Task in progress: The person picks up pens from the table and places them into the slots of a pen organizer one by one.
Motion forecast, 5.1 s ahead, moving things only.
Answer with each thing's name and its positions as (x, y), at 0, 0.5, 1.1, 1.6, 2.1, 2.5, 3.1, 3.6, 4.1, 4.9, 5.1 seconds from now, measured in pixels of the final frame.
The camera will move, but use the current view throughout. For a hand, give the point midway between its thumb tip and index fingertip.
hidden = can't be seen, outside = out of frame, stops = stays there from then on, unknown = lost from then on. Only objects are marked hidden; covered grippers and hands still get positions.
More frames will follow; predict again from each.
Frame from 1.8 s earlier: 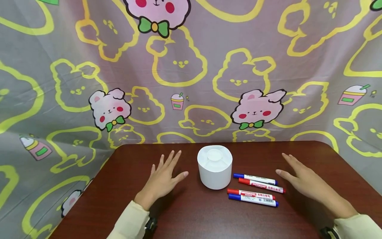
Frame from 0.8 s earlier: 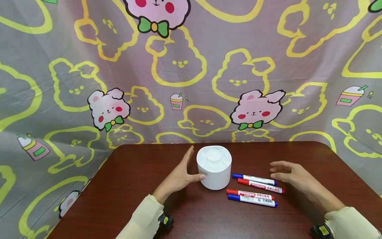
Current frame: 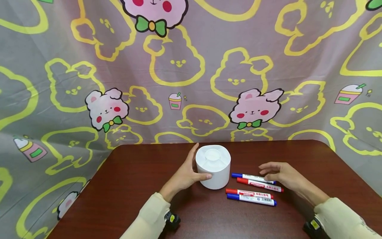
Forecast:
white marker with blue cap: (254, 178) (254, 178) (253, 178) (253, 176) (253, 173) (253, 172) (257, 166) (256, 162) (255, 156) (254, 147) (254, 145)
right hand: (261, 174) (260, 176) (260, 179) (261, 179) (261, 175) (261, 171) (262, 161) (263, 155) (263, 147) (263, 135) (261, 132)

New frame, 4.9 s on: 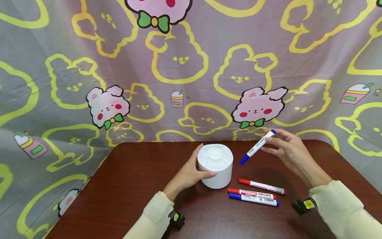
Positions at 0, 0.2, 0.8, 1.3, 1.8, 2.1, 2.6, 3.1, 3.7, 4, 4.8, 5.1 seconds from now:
white marker with blue cap: (257, 147) (256, 145) (249, 139) (242, 138) (235, 142) (232, 142) (228, 147) (226, 149) stops
right hand: (267, 134) (265, 131) (256, 125) (247, 123) (238, 128) (234, 129) (228, 134) (225, 140) (225, 144) (225, 144) (237, 146) (245, 151)

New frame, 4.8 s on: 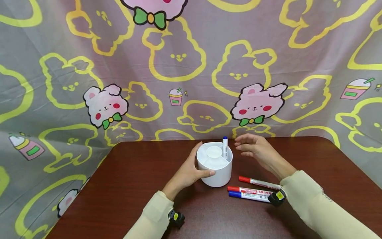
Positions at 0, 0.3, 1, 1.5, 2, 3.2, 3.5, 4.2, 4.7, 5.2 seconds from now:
white marker with red cap: (262, 183) (262, 183) (262, 183) (262, 183) (262, 183) (265, 184) (264, 184) (264, 181) (263, 177) (264, 173)
right hand: (236, 144) (244, 149) (263, 165) (270, 174) (271, 179) (272, 185) (271, 186) (269, 182) (269, 175) (269, 169)

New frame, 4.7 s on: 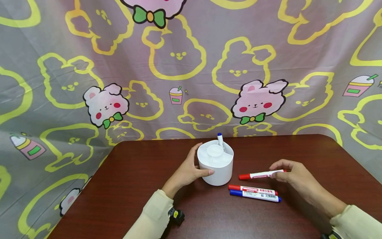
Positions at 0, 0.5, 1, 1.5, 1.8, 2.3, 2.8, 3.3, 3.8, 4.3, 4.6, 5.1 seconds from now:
white marker with red cap: (263, 175) (264, 170) (266, 161) (263, 152) (258, 149) (247, 144) (240, 145) (234, 147) (231, 150) (229, 151) stops
right hand: (270, 173) (271, 167) (274, 154) (273, 144) (269, 139) (257, 133) (247, 132) (238, 133) (235, 137) (231, 141) (230, 143) (231, 145)

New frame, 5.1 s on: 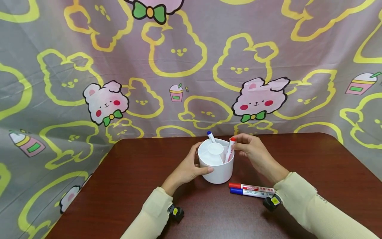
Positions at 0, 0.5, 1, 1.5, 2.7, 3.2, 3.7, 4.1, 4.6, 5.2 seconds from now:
white marker with red cap: (253, 188) (253, 188) (253, 188) (253, 188) (253, 188) (253, 187) (253, 185) (254, 181) (256, 175) (259, 167)
right hand: (231, 143) (236, 142) (249, 151) (259, 168) (264, 183) (264, 185) (266, 189) (263, 183) (262, 173) (266, 161)

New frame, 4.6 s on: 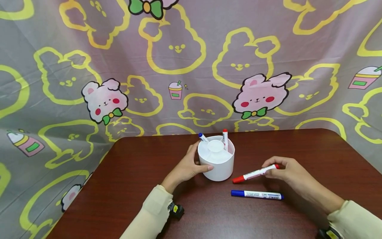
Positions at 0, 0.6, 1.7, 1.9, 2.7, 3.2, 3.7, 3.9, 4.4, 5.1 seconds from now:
white marker with red cap: (257, 173) (259, 165) (255, 144) (252, 143) (235, 143) (233, 146) (230, 147) stops
right hand: (262, 171) (267, 159) (263, 133) (260, 131) (242, 132) (238, 135) (234, 138) (233, 140) (232, 143) (237, 145)

